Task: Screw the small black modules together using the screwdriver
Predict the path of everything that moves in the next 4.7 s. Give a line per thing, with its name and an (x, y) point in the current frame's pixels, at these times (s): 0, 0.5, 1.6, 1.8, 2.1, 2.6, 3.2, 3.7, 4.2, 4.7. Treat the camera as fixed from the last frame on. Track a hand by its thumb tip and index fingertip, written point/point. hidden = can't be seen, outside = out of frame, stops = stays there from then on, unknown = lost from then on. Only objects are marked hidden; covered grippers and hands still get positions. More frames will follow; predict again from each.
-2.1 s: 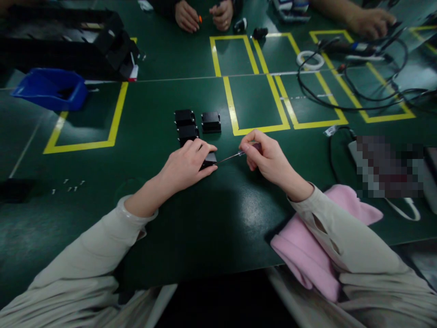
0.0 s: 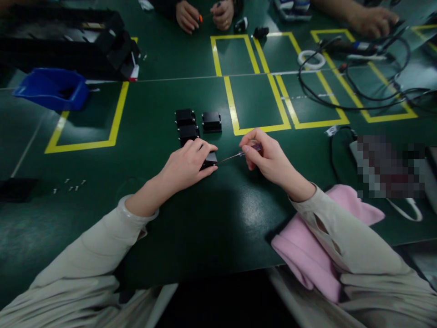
left hand: (214, 166)/(215, 151) (214, 167)/(214, 150) (213, 167)/(213, 129) (214, 169)/(207, 126) (212, 168)/(209, 126) (213, 165)/(213, 137) (214, 165)/(214, 147) stops
right hand: (237, 146)/(244, 149) (235, 147)/(244, 150) (238, 155)/(241, 156) (234, 158)/(238, 158) (236, 160)/(236, 159) (237, 152)/(240, 150) (238, 144)/(244, 149) (238, 147)/(241, 151) (238, 147)/(242, 148) (237, 149)/(242, 154)

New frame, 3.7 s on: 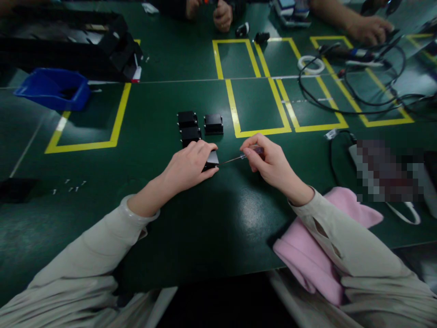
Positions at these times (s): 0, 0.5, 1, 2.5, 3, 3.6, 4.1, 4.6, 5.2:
small screwdriver with purple handle: (242, 157) (242, 156) (243, 157) (243, 159) (243, 159) (244, 159) (241, 161) (214, 157) (207, 150)
small black module housing: (210, 159) (210, 160) (210, 160) (210, 159) (210, 159) (211, 159) (216, 163) (212, 168) (211, 169)
left hand: (215, 167)/(216, 149) (215, 167)/(215, 149) (215, 167)/(216, 149) (215, 168)/(215, 150) (215, 168)/(215, 149) (218, 168)/(218, 147) (225, 175)/(225, 151) (212, 173)/(221, 164) (207, 172)/(205, 169)
right hand: (240, 150)/(243, 153) (240, 150)/(244, 150) (240, 152)/(244, 156) (239, 152)/(244, 153) (239, 153)/(244, 155) (241, 154)/(245, 153) (234, 158)/(239, 161) (206, 153)/(208, 151) (199, 147)/(198, 147)

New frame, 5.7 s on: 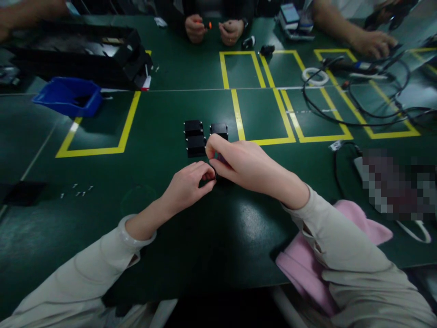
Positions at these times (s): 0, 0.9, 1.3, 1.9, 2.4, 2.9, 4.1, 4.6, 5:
small screwdriver with purple handle: (217, 159) (219, 160) (221, 160) (221, 160) (222, 159) (222, 159) (231, 154) (225, 160) (225, 161)
left hand: (212, 181)/(211, 180) (212, 181)/(206, 184) (212, 183)/(207, 184) (211, 183)/(210, 183) (211, 181)/(211, 182) (210, 181)/(206, 183) (24, 191)/(18, 191) (23, 188)/(18, 186) (31, 190)/(20, 185)
right hand: (212, 158)/(209, 158) (211, 161)/(211, 161) (216, 160)/(211, 160) (217, 162)/(212, 162) (216, 159)/(212, 161) (213, 159)/(214, 160) (234, 166)/(227, 166) (226, 184)/(219, 168) (229, 178)/(219, 169)

